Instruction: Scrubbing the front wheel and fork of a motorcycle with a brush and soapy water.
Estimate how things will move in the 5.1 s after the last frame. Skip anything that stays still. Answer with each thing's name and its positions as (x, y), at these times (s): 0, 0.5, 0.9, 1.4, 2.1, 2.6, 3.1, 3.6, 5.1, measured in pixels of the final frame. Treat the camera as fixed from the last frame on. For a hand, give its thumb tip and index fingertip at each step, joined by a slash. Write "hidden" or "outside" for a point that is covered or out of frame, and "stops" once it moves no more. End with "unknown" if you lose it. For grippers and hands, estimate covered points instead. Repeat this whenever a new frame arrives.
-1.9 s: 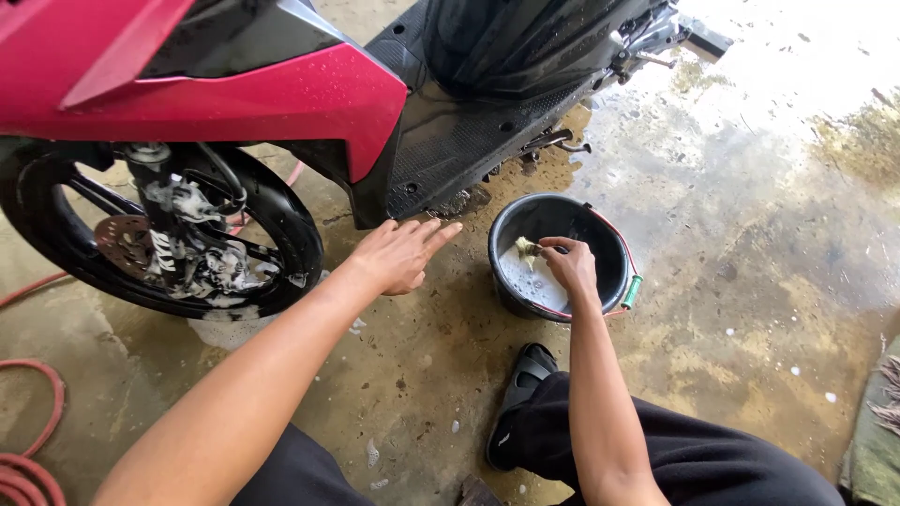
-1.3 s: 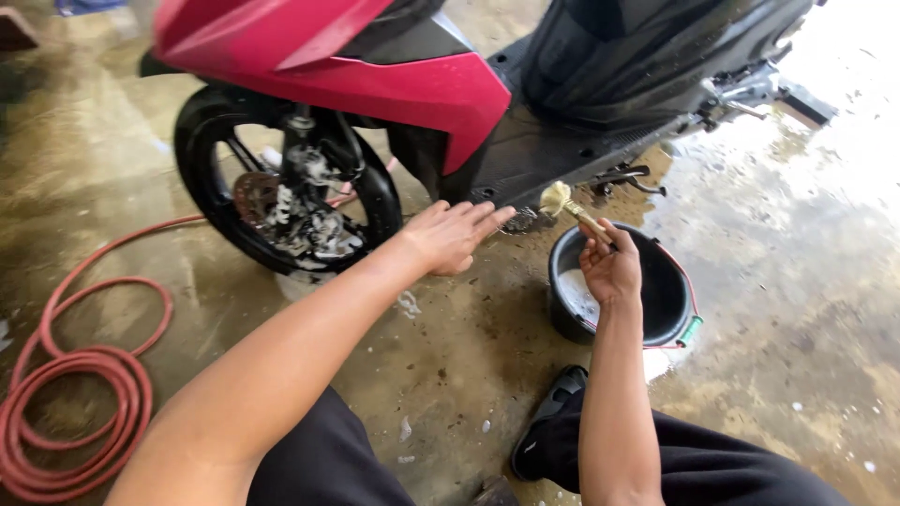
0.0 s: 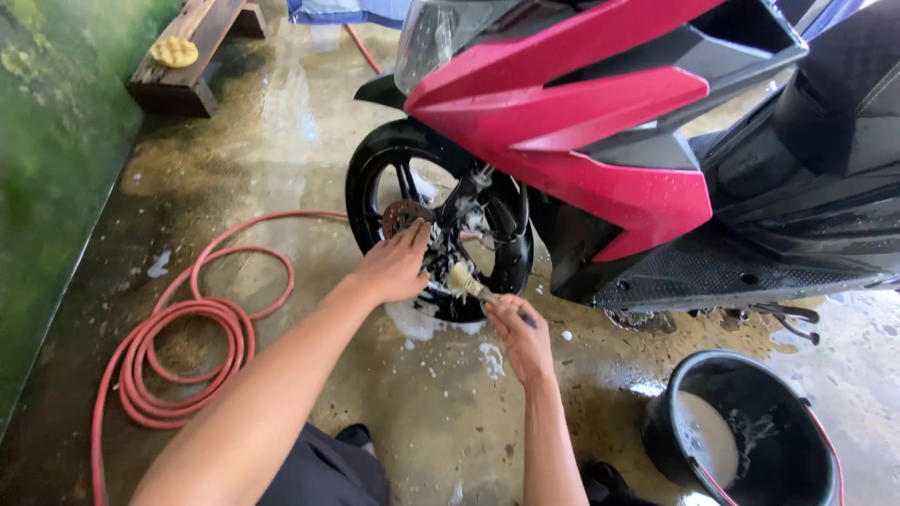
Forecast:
paintbrush with pale bristles and dark handle: (487, 295) (485, 304) (483, 298) (481, 285) (477, 291) (469, 284) (471, 286) (475, 284) (459, 297)
left hand: (426, 273)/(427, 224) (452, 227)/(434, 212) (443, 190)/(446, 200) (460, 201)/(455, 204) (455, 192)/(449, 198) (458, 198)/(451, 200) stops
right hand: (500, 304)/(500, 300) (496, 315)/(491, 302) (494, 308)/(488, 302) (487, 297)/(481, 281) (486, 300)/(481, 291) (474, 298)/(472, 284) (477, 302)/(468, 291) (480, 301)/(472, 286) (462, 310)/(455, 298)

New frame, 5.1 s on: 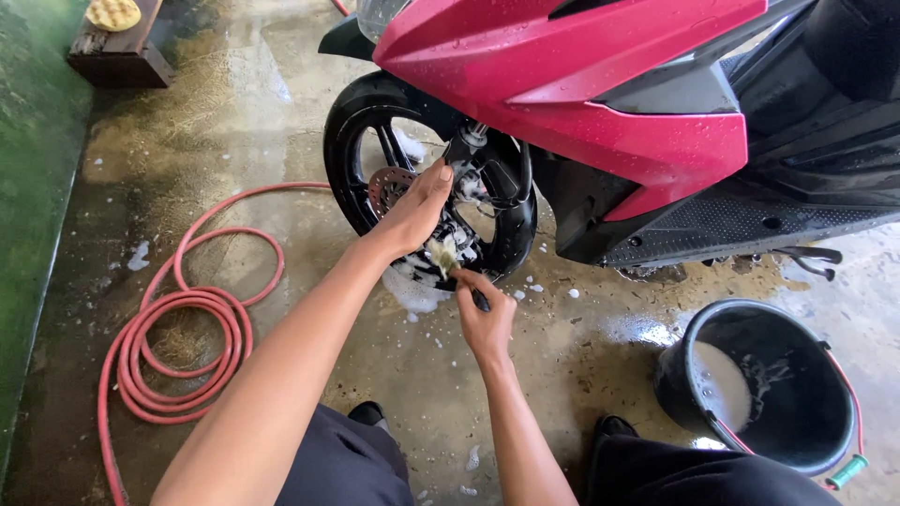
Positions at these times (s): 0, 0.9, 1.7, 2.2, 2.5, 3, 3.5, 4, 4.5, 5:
paintbrush with pale bristles and dark handle: (457, 274) (468, 268) (475, 263) (472, 260) (466, 263) (475, 261) (470, 259) (462, 268) (473, 263) (475, 261)
right hand: (461, 287)/(452, 276) (473, 286)/(460, 277) (480, 281)/(470, 268) (475, 278)/(465, 263) (472, 283)/(461, 268) (480, 277)/(470, 266) (477, 281)/(465, 261) (468, 286)/(455, 274) (476, 279)/(466, 269) (480, 279)/(467, 265)

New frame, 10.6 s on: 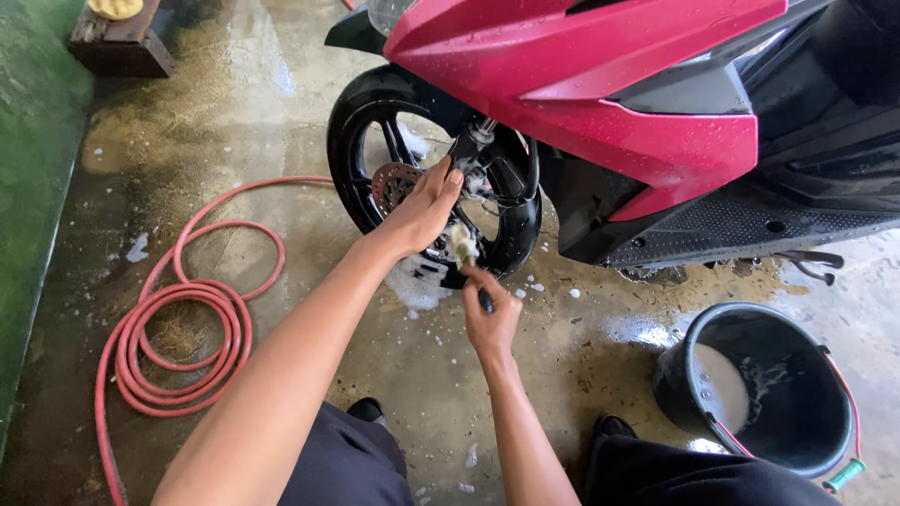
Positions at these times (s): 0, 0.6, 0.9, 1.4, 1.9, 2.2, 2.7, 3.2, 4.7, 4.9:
paintbrush with pale bristles and dark handle: (471, 271) (463, 274) (458, 276) (447, 283) (448, 277) (443, 271) (464, 273) (466, 274) (477, 270) (475, 272)
right hand: (471, 286)/(461, 274) (466, 290)/(458, 276) (457, 296)/(448, 282) (449, 301)/(439, 291) (446, 293)/(437, 285) (440, 293)/(431, 279) (466, 296)/(458, 283) (467, 297)/(456, 282) (483, 287)/(472, 274) (483, 287)/(470, 276)

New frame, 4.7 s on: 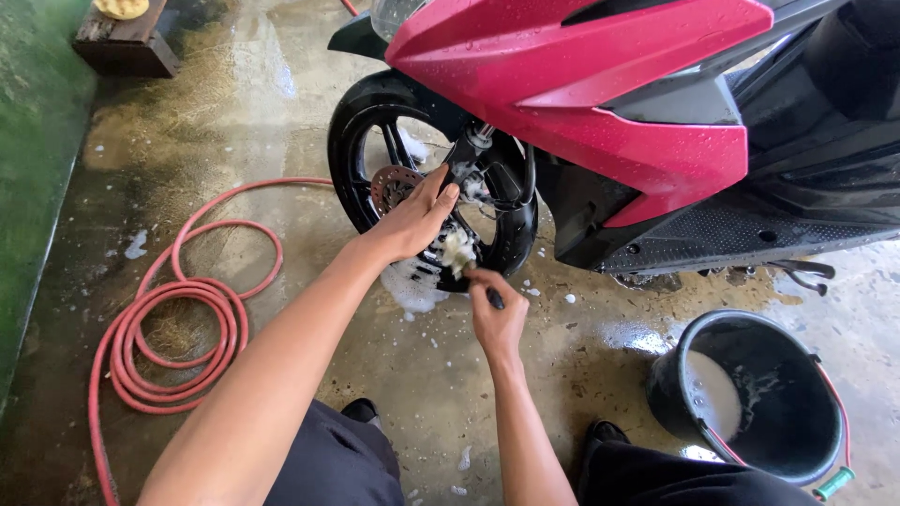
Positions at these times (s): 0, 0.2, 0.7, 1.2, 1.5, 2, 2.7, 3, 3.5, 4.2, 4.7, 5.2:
paintbrush with pale bristles and dark handle: (471, 271) (469, 273) (463, 269) (464, 257) (465, 245) (463, 240) (463, 240) (461, 243) (456, 249) (462, 254) (474, 256) (477, 259)
right hand: (477, 288)/(466, 275) (477, 288)/(464, 277) (471, 284)/(459, 273) (462, 273)/(451, 259) (464, 270)/(457, 251) (463, 266)/(455, 244) (466, 259)/(456, 242) (462, 264)/(455, 247) (466, 264)/(457, 250) (471, 267)/(460, 256) (483, 273)/(474, 261) (484, 275)/(476, 265)

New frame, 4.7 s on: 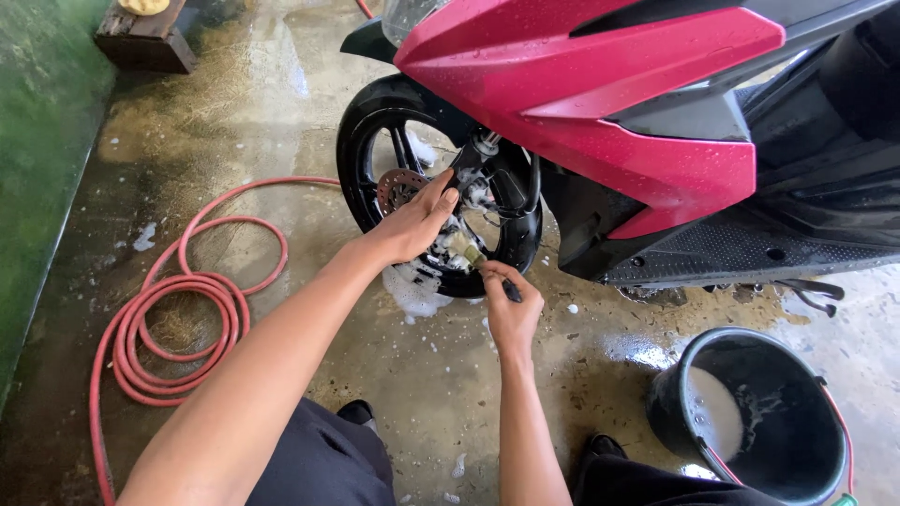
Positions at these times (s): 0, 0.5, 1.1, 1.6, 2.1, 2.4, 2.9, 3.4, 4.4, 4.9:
paintbrush with pale bristles and dark handle: (481, 263) (483, 265) (488, 261) (492, 268) (485, 265) (476, 266) (466, 279) (466, 277) (488, 259) (485, 251)
right hand: (489, 280)/(481, 268) (490, 282)/(483, 271) (498, 280)/(488, 270) (501, 281)/(489, 270) (491, 281)/(480, 269) (482, 284)/(473, 275) (469, 295)/(461, 283) (475, 293)/(465, 285) (511, 273)/(508, 262) (509, 268)/(507, 258)

